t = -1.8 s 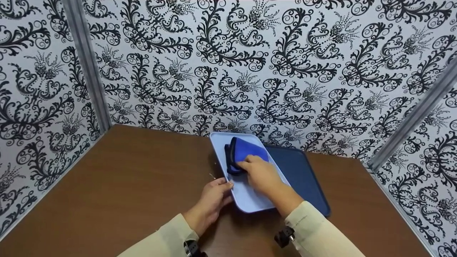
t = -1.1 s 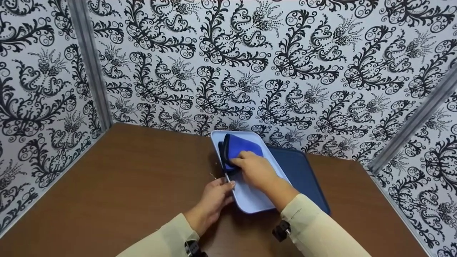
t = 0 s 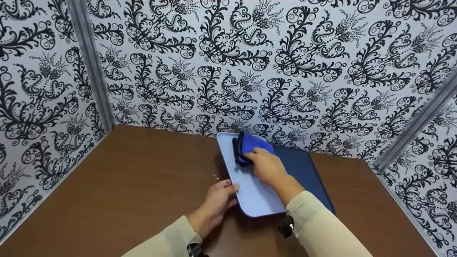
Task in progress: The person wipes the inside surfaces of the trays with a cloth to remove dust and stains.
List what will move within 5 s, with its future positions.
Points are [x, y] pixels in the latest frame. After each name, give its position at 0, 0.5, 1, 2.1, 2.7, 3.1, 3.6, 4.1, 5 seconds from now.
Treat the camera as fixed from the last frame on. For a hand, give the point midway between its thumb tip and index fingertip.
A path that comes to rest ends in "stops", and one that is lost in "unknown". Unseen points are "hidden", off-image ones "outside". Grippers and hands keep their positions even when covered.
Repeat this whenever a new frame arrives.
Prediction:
folded blue cloth with black trim: [252, 148] [255, 148] [246, 147] [256, 151] [258, 157] [259, 160] [252, 163] [249, 168] [263, 170]
right hand: [250, 160] [251, 160] [243, 159] [261, 165] [267, 170] [265, 175] [256, 178] [256, 183] [274, 183]

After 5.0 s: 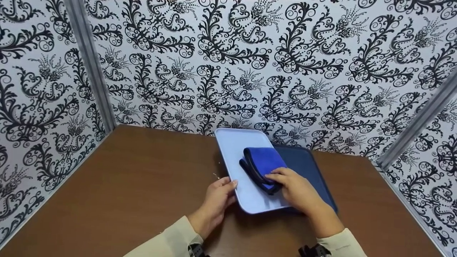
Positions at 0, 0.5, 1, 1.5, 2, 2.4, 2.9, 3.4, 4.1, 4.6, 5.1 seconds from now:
light blue tray: [255, 170] [252, 171] [251, 170] [250, 169] [248, 168] [246, 167] stops
folded blue cloth with black trim: [264, 168] [265, 170] [260, 173] [253, 176] [254, 179] [260, 177] [264, 176] [263, 178] [256, 180] [253, 182] [258, 180]
right hand: [275, 182] [274, 185] [264, 188] [257, 193] [264, 195] [273, 191] [276, 190] [274, 191] [264, 195] [258, 198] [267, 195]

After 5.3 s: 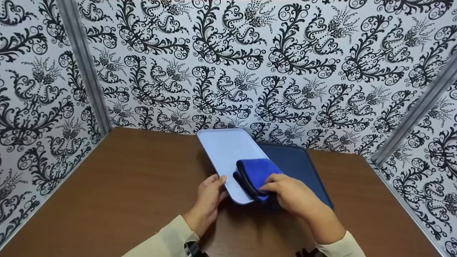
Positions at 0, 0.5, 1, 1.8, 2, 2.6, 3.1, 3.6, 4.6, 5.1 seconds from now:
light blue tray: [239, 165] [238, 165] [236, 164] [231, 163] [230, 166] [228, 169] stops
folded blue cloth with black trim: [259, 179] [263, 177] [266, 177] [281, 182] [282, 181] [292, 182] [318, 178] [339, 175] [342, 191] [347, 196]
left hand: [229, 177] [227, 176] [225, 176] [208, 169] [207, 169] [202, 172] [201, 179] [201, 182] [197, 185] [197, 185]
right hand: [266, 192] [273, 189] [282, 182] [297, 173] [299, 173] [311, 173] [333, 171] [353, 171] [351, 210] [350, 215]

